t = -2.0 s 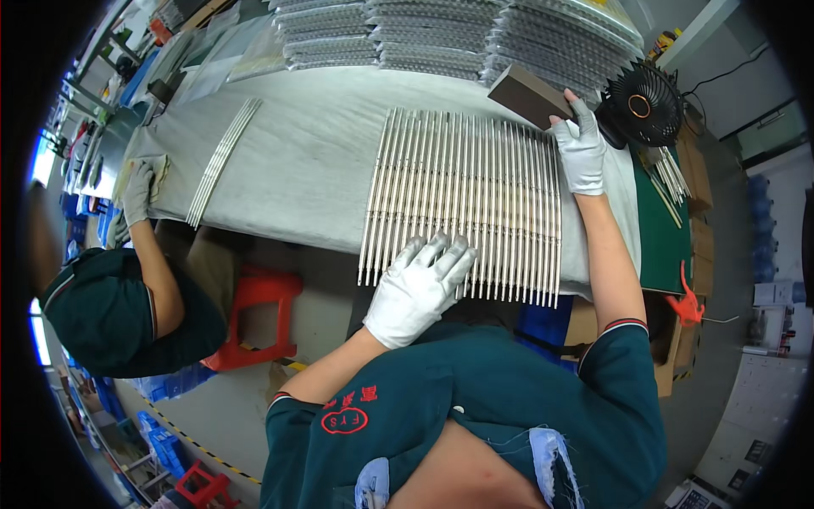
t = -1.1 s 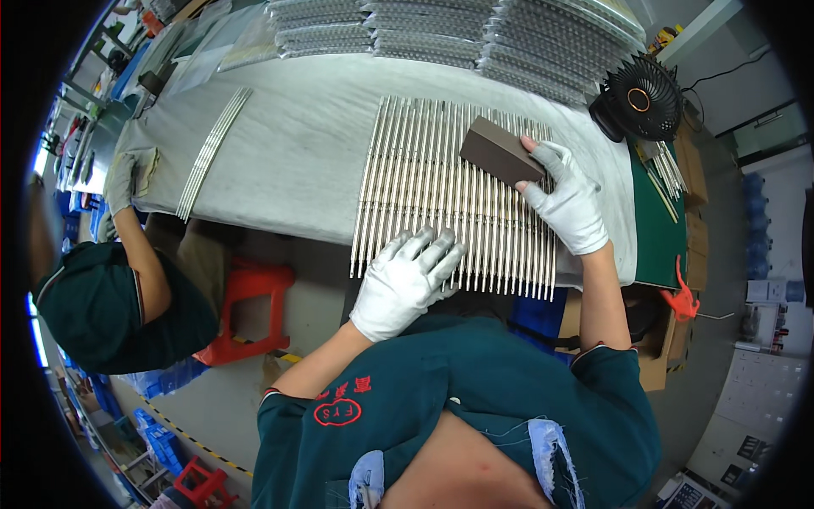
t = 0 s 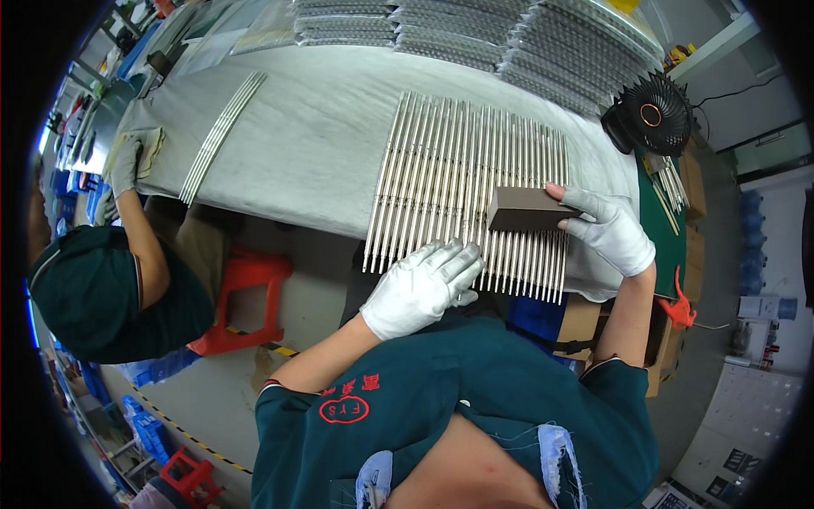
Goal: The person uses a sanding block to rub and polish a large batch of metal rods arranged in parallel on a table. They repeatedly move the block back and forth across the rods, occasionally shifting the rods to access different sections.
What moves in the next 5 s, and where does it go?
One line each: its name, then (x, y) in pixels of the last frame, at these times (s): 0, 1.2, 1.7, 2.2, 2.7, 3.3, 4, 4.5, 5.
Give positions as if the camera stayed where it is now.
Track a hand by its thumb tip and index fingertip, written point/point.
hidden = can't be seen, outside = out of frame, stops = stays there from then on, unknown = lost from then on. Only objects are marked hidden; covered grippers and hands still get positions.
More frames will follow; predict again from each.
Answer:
brown sanding block: (529, 210) (491, 216) (574, 171) (589, 168) (603, 172) (618, 161) (604, 157) (643, 167) (588, 214)
left hand: (470, 298)/(478, 260) (471, 296)/(481, 256) (469, 307)/(480, 241) (465, 296)/(471, 228) (480, 294)/(489, 224) (455, 284)/(478, 235) (469, 300)/(481, 244) (455, 289)/(467, 240) (319, 135)/(368, 116)
right hand: (562, 225)/(547, 185) (523, 237)/(506, 200) (589, 205)/(609, 165) (596, 203)/(624, 169) (612, 197)/(631, 168) (621, 192)/(626, 165) (612, 186)/(635, 160) (643, 198)/(659, 177) (601, 241)/(632, 196)

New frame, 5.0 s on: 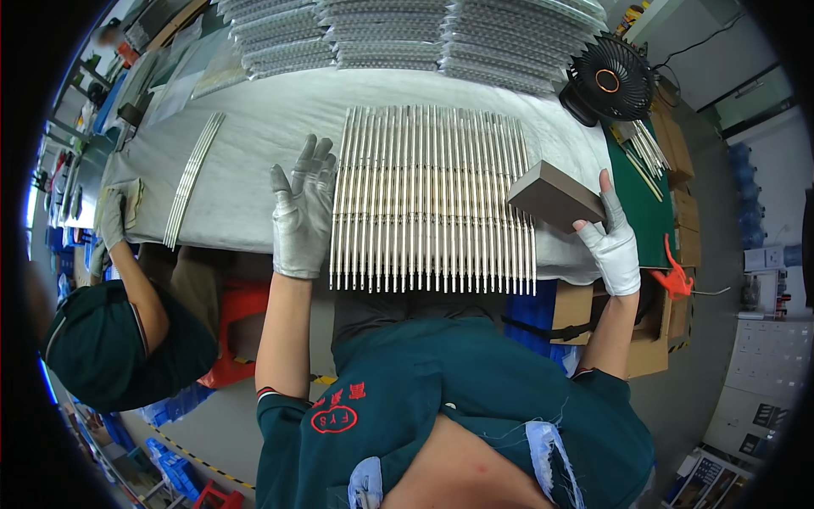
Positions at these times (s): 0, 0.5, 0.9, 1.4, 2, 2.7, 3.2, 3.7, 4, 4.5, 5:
brown sanding block: (556, 197) (532, 219) (531, 219) (473, 215) (394, 206) (534, 78) (517, 75) (510, 79) (514, 80) stops
left hand: (270, 168)/(316, 139) (275, 167)/(327, 140) (277, 169)/(327, 139) (277, 168)/(332, 137) (273, 169)/(331, 138) (351, 259)/(316, 198) (396, 304)/(381, 218) (422, 304)/(411, 223) (341, 206)/(321, 150) (424, 143)/(420, 96) (416, 147)/(409, 96)
right hand: (574, 222)/(600, 170) (560, 244)/(553, 207) (559, 241)/(551, 204) (511, 236)/(498, 197) (435, 221)/(411, 177) (541, 103)/(573, 71) (529, 102)/(556, 68) (523, 105)/(549, 69) (526, 105)/(553, 70) (533, 107)/(561, 76) (527, 107)/(554, 78)

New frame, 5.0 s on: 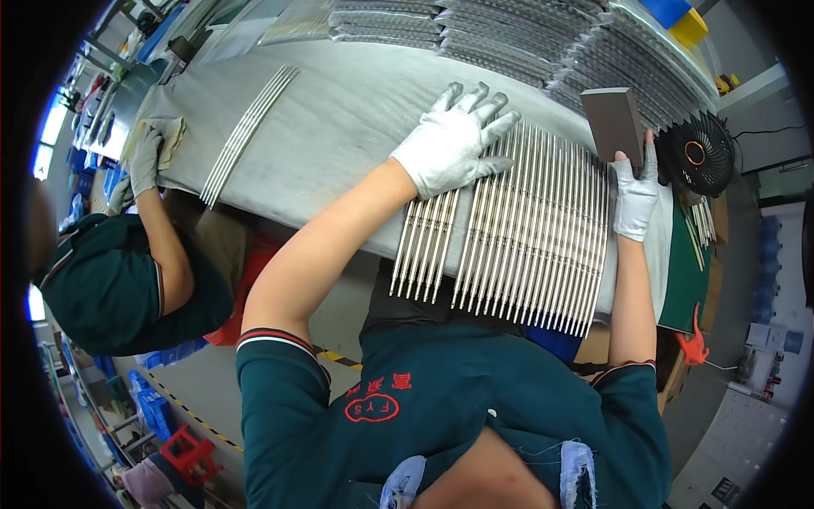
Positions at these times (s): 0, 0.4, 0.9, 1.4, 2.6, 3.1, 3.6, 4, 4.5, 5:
brown sanding block: (613, 125) (613, 125) (613, 126) (619, 126) (634, 124) (625, 123) (645, 121) (643, 125) (626, 121) (652, 129)
left hand: (510, 165)/(514, 110) (517, 162)/(521, 103) (495, 186)/(505, 126) (529, 196)/(536, 133) (519, 199)/(541, 138) (578, 217)/(596, 161) (586, 223)/(612, 172) (581, 215)/(601, 166) (598, 220)/(610, 170) (575, 208)/(591, 152)
right hand: (617, 152)/(646, 131) (618, 153)/(646, 131) (617, 154)/(645, 132) (621, 154)/(650, 133) (632, 154)/(667, 137) (625, 152)/(659, 132) (638, 153)/(680, 137) (636, 156)/(677, 139) (621, 156)/(662, 134) (640, 156)/(690, 148)

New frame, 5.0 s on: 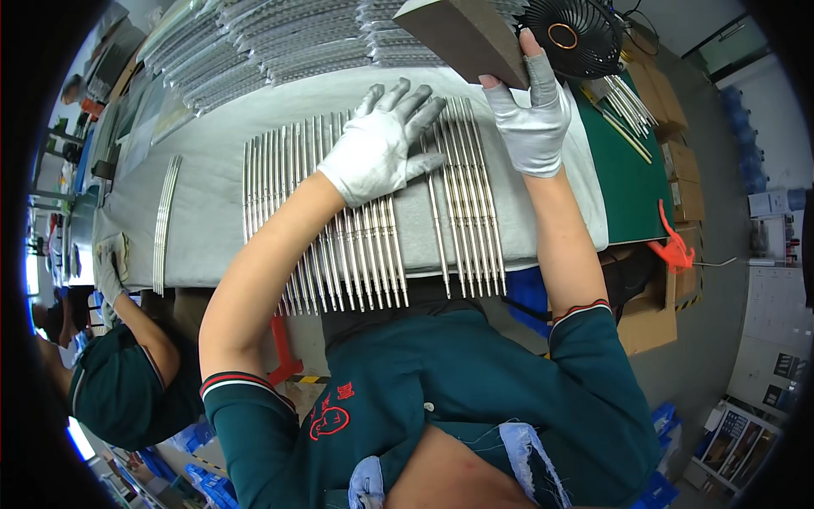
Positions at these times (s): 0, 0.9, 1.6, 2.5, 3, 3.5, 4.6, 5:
brown sanding block: (464, 39) (477, 37) (516, 28) (455, 45) (482, 36) (456, 48) (447, 55) (450, 55)
batch of metal rods: (375, 213) (347, 210) (348, 209) (345, 210) (350, 210) (355, 208) (354, 209) (366, 205)
left hand: (444, 163)/(439, 99) (406, 208)/(364, 137) (463, 315)/(457, 234) (474, 315)/(469, 234) (421, 308)/(391, 225) (462, 310)/(450, 225) (400, 305)/(362, 224) (442, 307)/(422, 222)
right hand: (475, 75)/(518, 30) (488, 69)/(524, 29) (518, 57)/(542, 36) (468, 80)/(501, 38) (488, 64)/(517, 34) (470, 83)/(498, 41) stops

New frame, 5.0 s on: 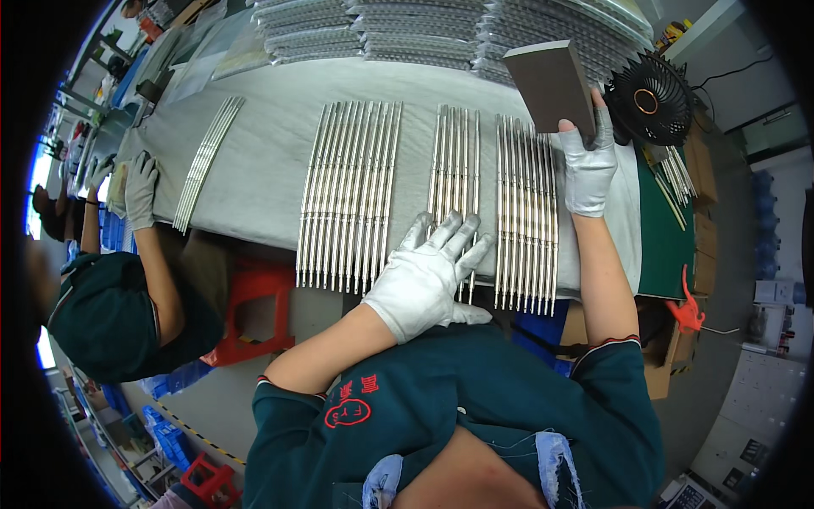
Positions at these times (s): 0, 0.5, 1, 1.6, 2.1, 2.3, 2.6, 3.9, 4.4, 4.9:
brown sanding block: (551, 87) (541, 87) (544, 93) (543, 94) (543, 94) (547, 94) (545, 97) (538, 93) stops
batch of metal rods: (435, 201) (424, 201) (449, 200) (426, 199) (412, 201) (420, 200) (428, 202) (454, 200) (457, 200) (464, 203)
left hand: (483, 317)/(484, 232) (450, 314)/(447, 227) (398, 298)/(378, 211) (450, 318)/(450, 233) (428, 309)/(421, 227) (446, 320)/(446, 235) (378, 287)/(343, 208) (385, 257)/(348, 184) (391, 263)/(361, 184) (385, 262)/(368, 183)
right hand: (558, 119)/(590, 89) (552, 121)/(580, 89) (553, 125)/(584, 91) (553, 124)/(582, 92) (553, 126)/(582, 92) (557, 124)/(585, 93) (555, 127)/(583, 94) (549, 123)/(577, 91) (547, 122)/(575, 90) (542, 120)/(570, 88)

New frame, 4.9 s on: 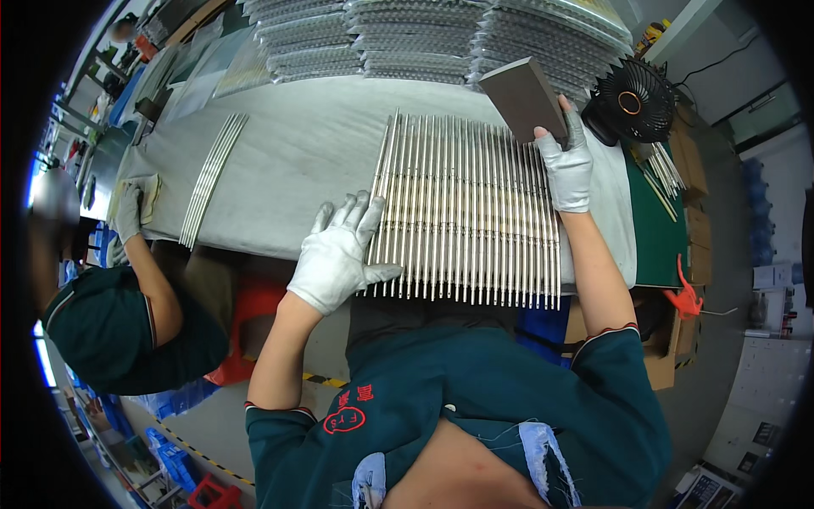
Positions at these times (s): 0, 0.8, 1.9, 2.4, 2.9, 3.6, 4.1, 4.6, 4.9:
brown sanding block: (524, 99) (432, 86) (343, 90) (442, 91) (461, 93) (487, 97) (512, 103) (547, 135) (539, 142)
left hand: (392, 270)/(374, 195) (452, 318)/(447, 239) (406, 315)/(406, 231) (406, 305)/(405, 234) (479, 321)/(492, 257) (552, 315)/(572, 277) (553, 311)/(568, 271) (505, 303)/(526, 255) (503, 299)/(525, 256)
right hand: (534, 128)/(557, 95) (459, 93)/(462, 78) (366, 82)/(360, 88) (468, 77)/(458, 87) (491, 87)/(479, 90) (519, 95)/(508, 95) (543, 113)/(541, 95) (558, 153)/(574, 126) (547, 160)/(565, 124)

